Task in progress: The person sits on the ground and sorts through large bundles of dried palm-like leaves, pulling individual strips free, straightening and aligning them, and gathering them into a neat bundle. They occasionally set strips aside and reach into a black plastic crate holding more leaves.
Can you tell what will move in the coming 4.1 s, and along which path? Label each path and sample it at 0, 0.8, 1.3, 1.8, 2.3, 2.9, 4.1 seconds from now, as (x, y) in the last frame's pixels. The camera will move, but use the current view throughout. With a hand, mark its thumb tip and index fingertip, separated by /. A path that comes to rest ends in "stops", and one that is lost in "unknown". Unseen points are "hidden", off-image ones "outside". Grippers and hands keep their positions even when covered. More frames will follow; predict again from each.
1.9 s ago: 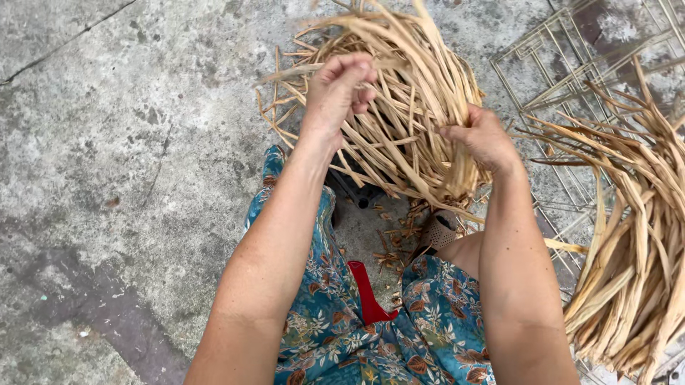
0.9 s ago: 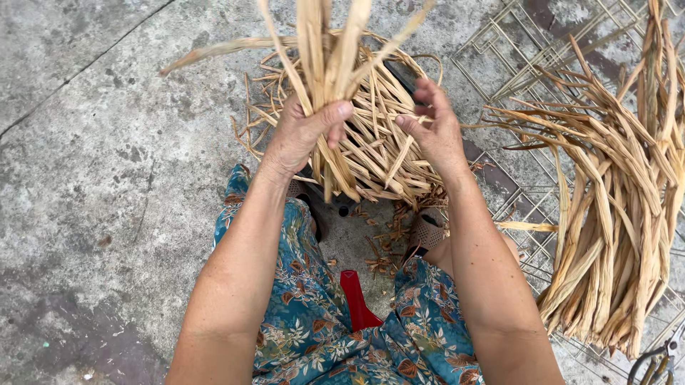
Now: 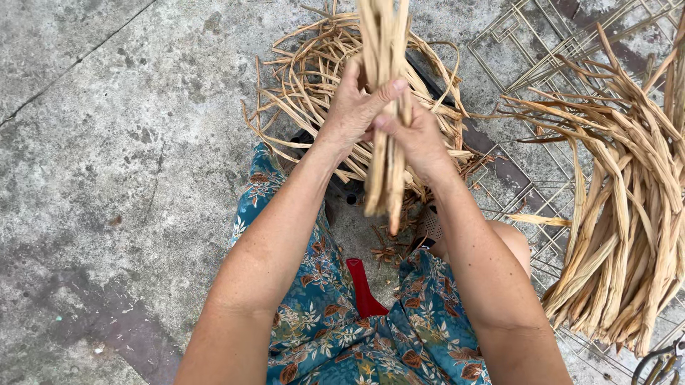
bundle of dried leaf strips: (385, 70) (351, 40) (341, 46) (343, 45) (336, 51) (327, 54) (344, 57)
left hand: (399, 87)/(377, 53) (395, 60)/(389, 31) (396, 71)/(385, 43) (393, 72)/(388, 58) (382, 62)/(370, 40) (364, 53)/(347, 31) (389, 79)/(385, 66)
right hand: (375, 116)/(374, 104) (476, 105)/(430, 104) (452, 103)/(413, 98) (397, 123)/(404, 123) (461, 108)/(422, 102) (454, 116)/(421, 111) (467, 115)/(426, 101)

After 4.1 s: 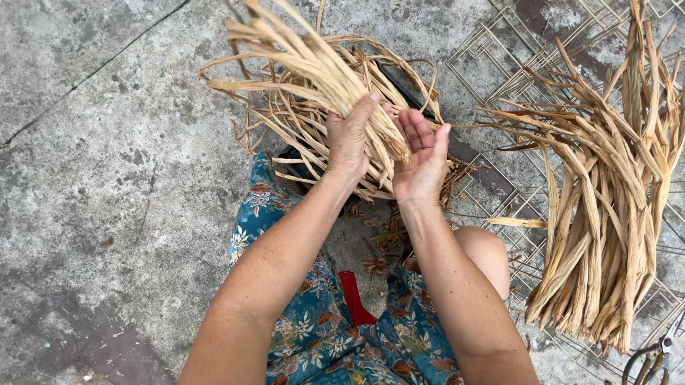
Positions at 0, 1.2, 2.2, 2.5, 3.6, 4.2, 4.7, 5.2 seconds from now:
bundle of dried leaf strips: (332, 80) (372, 88) (684, 194) (614, 194) (589, 189) (610, 208) (607, 206) (628, 194)
left hand: (374, 99)/(370, 87) (410, 118)/(417, 114) outside/(677, 84) (587, 197)/(544, 138) (595, 230)/(535, 168) (608, 243)/(554, 174) (606, 237)/(539, 171) (589, 222)/(571, 184)
right hand: (449, 129)/(410, 117) (385, 169)/(394, 139) (607, 285)/(630, 266) (560, 279)/(615, 264) (610, 201)/(613, 209) (635, 235)/(630, 240) (619, 239)/(611, 241) outside

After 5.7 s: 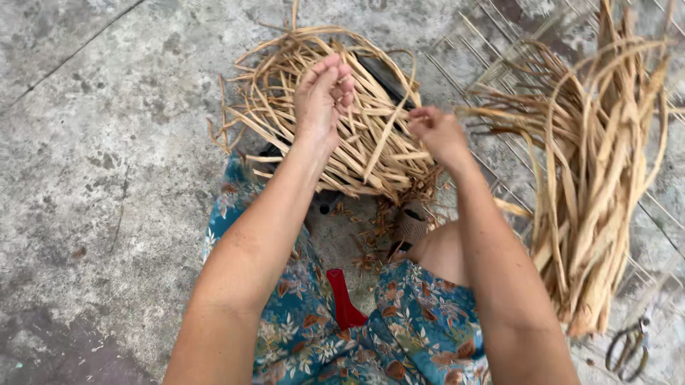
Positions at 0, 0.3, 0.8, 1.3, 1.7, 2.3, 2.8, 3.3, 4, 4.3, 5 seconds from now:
bundle of dried leaf strips: hidden hidden hidden (242, 58) (198, 57) (222, 57) (351, 66) (311, 53) (300, 43) (312, 45) (300, 32)
left hand: (333, 70)/(335, 60) (313, 46)/(319, 37) (350, 79)/(356, 78) (252, 41)/(263, 31) (201, 35)/(212, 24) (231, 36)/(240, 26) (389, 88)/(387, 75) (325, 39)/(332, 30) (326, 42)/(317, 17) (343, 44)/(331, 17) (338, 40)/outside
right hand: (412, 127)/(411, 120) (378, 135)/(384, 119) (387, 111)/(388, 103) (342, 136)/(342, 118) (293, 180)/(302, 138) (342, 117)/(341, 103) (362, 109)/(366, 71) (394, 113)/(382, 103) (404, 87)/(377, 89) (409, 90)/(380, 92) (393, 102)/(377, 100)

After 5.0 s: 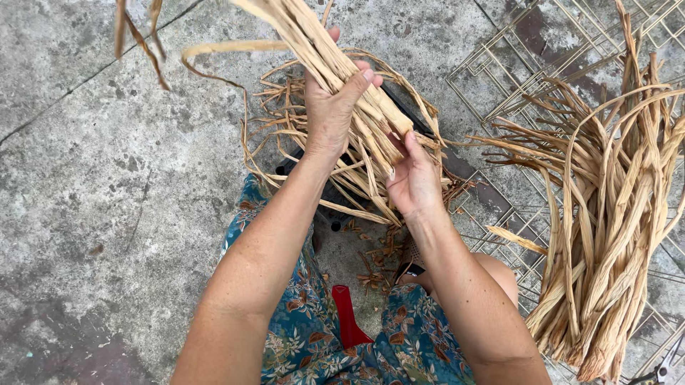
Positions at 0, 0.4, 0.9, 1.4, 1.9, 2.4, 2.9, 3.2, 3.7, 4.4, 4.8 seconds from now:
bundle of dried leaf strips: (330, 62) (332, 64) (348, 78) (329, 72) (321, 71) (335, 74) (331, 71) (359, 79) (352, 109) (648, 237) (597, 241)
left hand: (366, 73)/(334, 33) (370, 78)/(344, 40) (378, 78)/(364, 53) (345, 63)/(335, 36) (339, 63)/(330, 39) (364, 71)/(338, 45) (369, 72)/(347, 52) (391, 92)/(378, 73) (337, 53)/(325, 42) outside (612, 300)/(629, 267)
right hand: (415, 132)/(399, 128) (414, 126)/(407, 119) (385, 148)/(395, 150) (383, 162)/(391, 158) (397, 159)/(403, 161) (442, 122)/(416, 112) (425, 110)/(407, 105) (371, 151)/(384, 109) (406, 190)/(415, 166) (603, 334)/(627, 321) (593, 326)/(640, 319)

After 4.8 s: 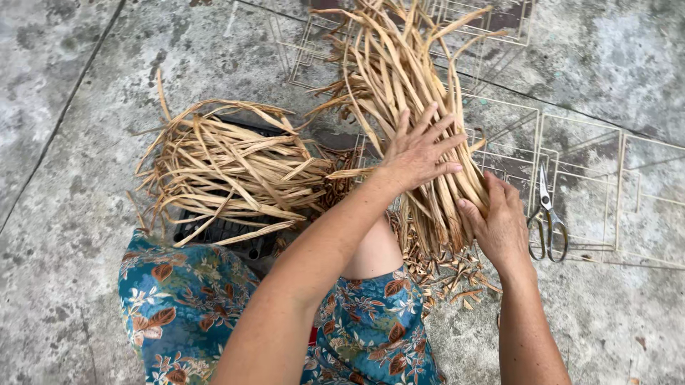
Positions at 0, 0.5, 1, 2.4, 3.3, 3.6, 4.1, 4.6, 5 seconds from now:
bundle of dried leaf strips: (428, 134) (428, 109) (428, 109) hidden hidden hidden hidden hidden hidden
small bunch of dried leaf strips: hidden hidden hidden (264, 103) (229, 139) (262, 157) (271, 161) (268, 162) (263, 165)
left hand: (462, 171)/(464, 138) (377, 170)/(374, 138) (250, 198)/(247, 177) unknown
right hand: (460, 201)/(489, 171) (477, 189)/(503, 159) (271, 113)/(278, 91) (272, 117)/(277, 112) (218, 152)/(215, 152) (254, 166)/(251, 166) (250, 145)/(242, 149) (257, 141)/(248, 145) (260, 136)/(252, 155)

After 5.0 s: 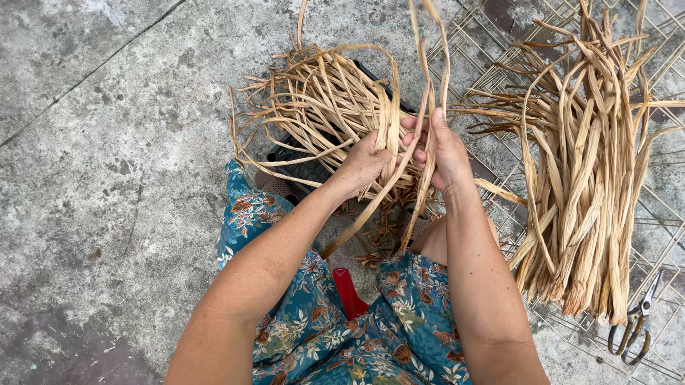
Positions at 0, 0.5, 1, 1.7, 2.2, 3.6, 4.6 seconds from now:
small bunch of dried leaf strips: (412, 139) (448, 142) (456, 142) (404, 130) (402, 127) (185, 71) (178, 89)
left hand: (390, 152)/(400, 135) (376, 177)/(393, 174) (364, 178)/(381, 176) (379, 148)/(376, 148) (396, 164)/(396, 160) (207, 68)/(216, 52) (195, 75)/(207, 87)
right hand: (435, 113)/(409, 125) (495, 99)/(480, 106) (551, 96)/(533, 98) (499, 93)/(477, 93) (464, 97)/(434, 97) (355, 161)/(352, 150) (346, 196)/(345, 190)

